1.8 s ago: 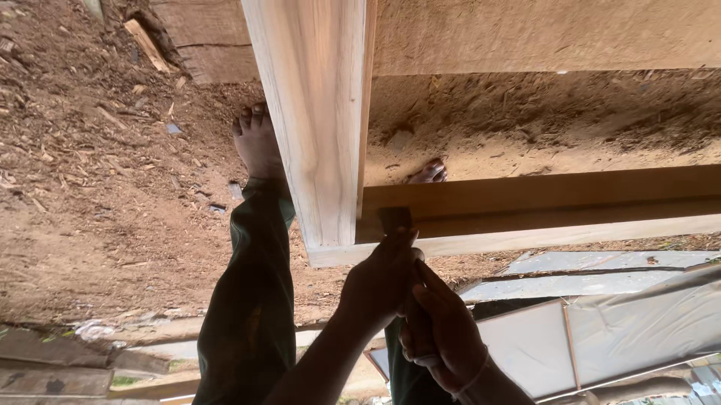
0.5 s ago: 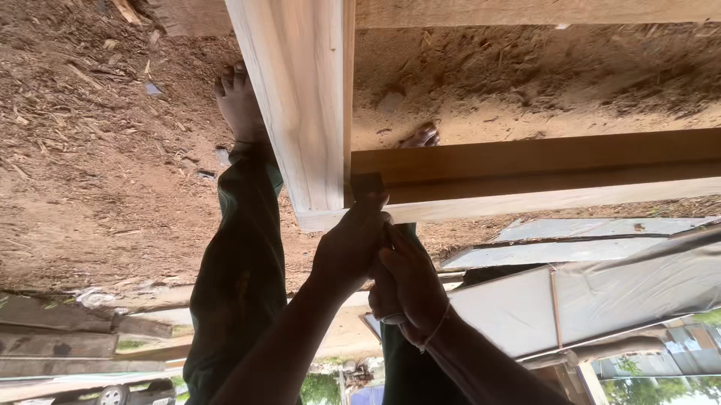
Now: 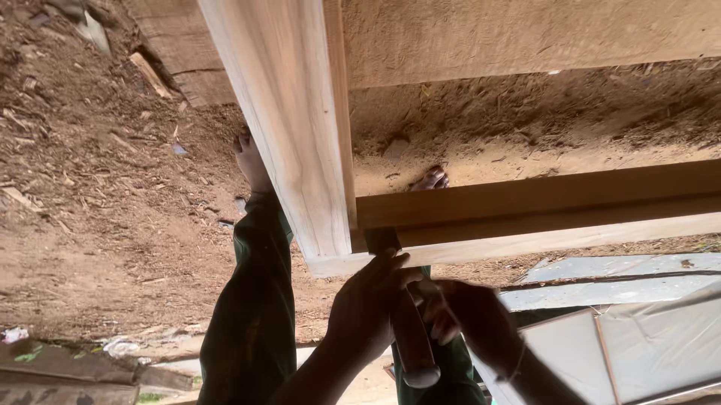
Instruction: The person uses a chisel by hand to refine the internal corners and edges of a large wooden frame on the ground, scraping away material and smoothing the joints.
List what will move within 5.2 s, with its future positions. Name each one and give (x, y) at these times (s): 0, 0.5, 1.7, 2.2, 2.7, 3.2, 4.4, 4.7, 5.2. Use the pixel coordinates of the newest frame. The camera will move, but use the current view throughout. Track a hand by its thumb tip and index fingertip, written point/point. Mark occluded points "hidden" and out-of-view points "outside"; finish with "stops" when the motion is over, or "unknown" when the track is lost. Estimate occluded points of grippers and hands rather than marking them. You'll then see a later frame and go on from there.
wide chisel with wooden handle: (403, 309) (388, 172) (427, 146) (421, 134) (459, 153) (470, 304) (487, 375) outside (556, 387)
left hand: (420, 285)/(410, 260) (449, 150)/(409, 154) (504, 118)/(467, 89) (470, 85)/(448, 76) (507, 124)/(481, 100) (336, 252)/(356, 229) (517, 236)/(503, 203) (623, 231)/(619, 201) (686, 231)/(669, 209)
right hand: (436, 278)/(419, 261) (380, 188)/(382, 181) (382, 178)/(380, 178) (381, 179)/(386, 183) (417, 197)/(419, 199) (468, 287)/(460, 276) (475, 354)/(486, 350) (474, 396)/(482, 395) (547, 362)/(554, 361)

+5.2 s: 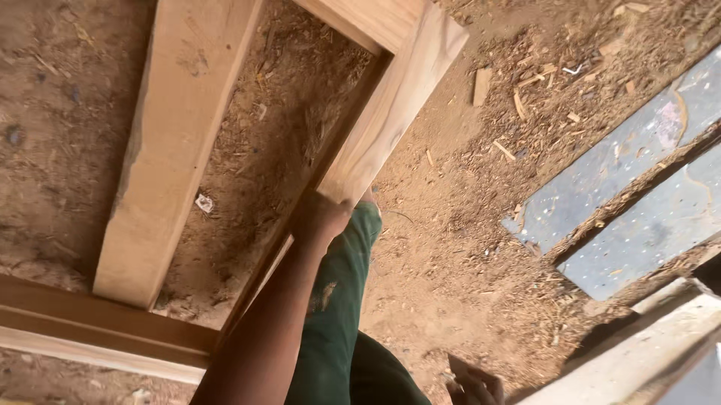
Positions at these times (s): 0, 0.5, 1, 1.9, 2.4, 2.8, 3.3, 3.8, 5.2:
wide chisel with wooden handle: (473, 394) (500, 194) (471, 76) (452, 116) (449, 116) (440, 96) (423, 82) (446, 82) (414, 8)
left hand: (352, 195)/(322, 197) (412, 93)/(385, 62) (390, 67)/(390, 90) (410, 81)/(426, 89) (411, 78)/(429, 88) (407, 72)/(429, 89) (399, 66)/(425, 79) (417, 65)/(436, 89) (376, 51)/(393, 31)
right hand: (445, 368)/(455, 361) (469, 221)/(484, 200) (488, 129)/(449, 90) (482, 124)/(494, 112) (465, 125)/(488, 112) (435, 86)/(452, 86) (391, 59)/(413, 70) (378, 51)/(395, 65) outside

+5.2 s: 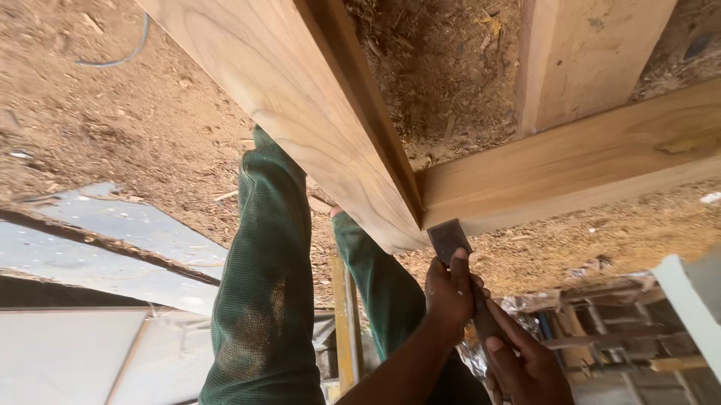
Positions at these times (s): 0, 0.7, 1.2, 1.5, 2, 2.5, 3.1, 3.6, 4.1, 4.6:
wide chisel with wooden handle: (478, 304) (471, 304) (475, 298) (470, 315) (477, 307) (474, 301) (474, 290) (458, 292) (455, 296) (456, 300)
left hand: (462, 249)/(464, 264) (455, 243)/(459, 260) (460, 234)/(465, 252) (454, 247)/(461, 264) (456, 245)/(463, 262) (454, 238)/(458, 257) (461, 231)/(465, 250) (446, 231)/(452, 251) (443, 236)/(451, 258) (446, 241)/(451, 265)
right hand: (490, 338)/(489, 307) (471, 330)/(475, 293) (472, 325)/(477, 285) (472, 337)/(475, 299) (483, 333)/(480, 294) (474, 322)/(477, 287) (477, 320)/(481, 283) (456, 317)/(464, 278) (457, 321)/(464, 282) (459, 326)/(466, 285)

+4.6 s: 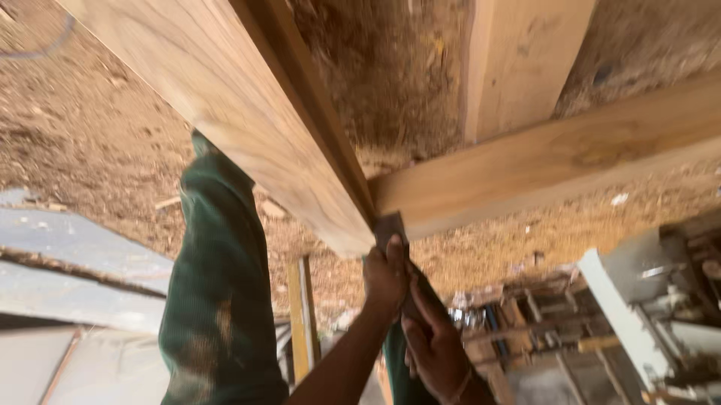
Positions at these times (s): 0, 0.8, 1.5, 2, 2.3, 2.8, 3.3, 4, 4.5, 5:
wide chisel with wooden handle: (407, 295) (478, 192) (452, 192) (461, 198) (452, 198) (463, 198) (454, 196) stops
left hand: (398, 238)/(402, 261) (310, 198)/(292, 209) (275, 160)/(246, 138) (279, 160)/(247, 140) (281, 158)/(251, 137) (280, 162)/(248, 142) (281, 158)/(256, 138) (278, 161)/(245, 146) (281, 157)/(257, 137) (278, 159)/(256, 141)
right hand: (409, 320)/(415, 280) (459, 213)/(415, 197) (428, 214)/(389, 202) (434, 216)/(398, 206) (431, 216)/(394, 203) (437, 218)/(401, 207) (433, 215)/(396, 201) stops

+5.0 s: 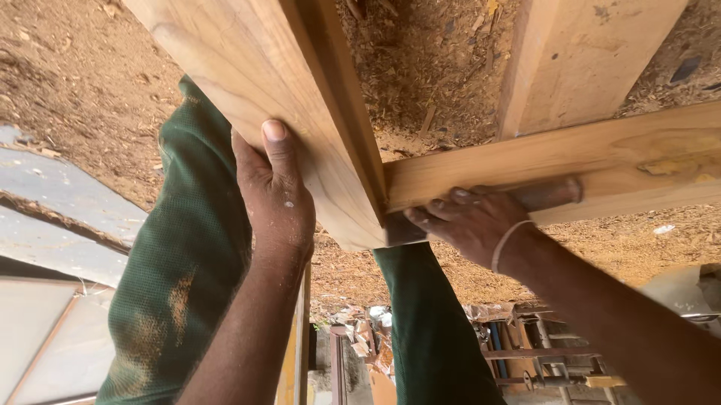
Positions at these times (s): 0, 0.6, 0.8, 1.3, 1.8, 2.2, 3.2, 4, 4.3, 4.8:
wide chisel with wooden handle: (482, 209) (452, 298) (407, 306) (374, 297) (363, 302) (365, 303) (368, 300) (364, 287) (432, 312) (410, 311)
left hand: (271, 123)/(254, 106) (377, 236)/(356, 239) (402, 244)/(395, 266) (390, 246)/(367, 256) (380, 247)/(357, 260) (379, 247)/(355, 257) (376, 234)/(350, 253) (389, 234)/(372, 251) (438, 263)/(434, 288) (406, 256)/(416, 283)
right hand: (450, 224)/(412, 207) (436, 292)/(435, 237) (405, 309)/(413, 265) (400, 313)/(365, 275) (384, 311)/(351, 277) (385, 310)/(356, 276) (408, 314)/(380, 273) (372, 308)/(376, 263) (440, 354)/(439, 302) (413, 336)/(416, 289)

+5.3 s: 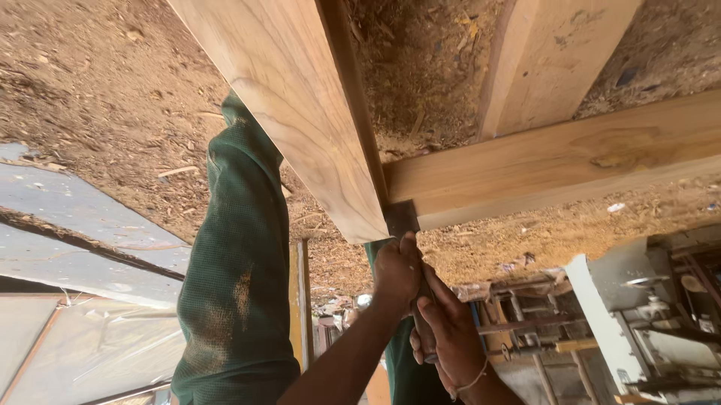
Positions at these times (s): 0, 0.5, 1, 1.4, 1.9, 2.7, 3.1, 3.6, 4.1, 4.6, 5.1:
wide chisel with wooden handle: (416, 283) (420, 288) (423, 296) (406, 261) (445, 265) (634, 226) (621, 245) (618, 240) (519, 222) (444, 248) (437, 277)
left hand: (410, 231)/(417, 256) (412, 237)/(423, 261) (410, 238)/(416, 259) (413, 236)/(408, 253) (456, 291)/(450, 240) (587, 304)/(610, 293) (617, 295)/(616, 294) (604, 308)/(623, 297) (492, 313)/(523, 292) (453, 337)/(467, 322) (458, 350)/(458, 333)
right hand: (422, 299)/(421, 267) (426, 305)/(422, 267) (425, 303)/(422, 266) (411, 292)/(414, 258) (441, 253)/(466, 231) (648, 214)/(641, 198) (669, 217)/(668, 191) (618, 227)/(626, 203) (493, 220)/(498, 204) (384, 240)/(386, 232) (388, 237)/(398, 228)

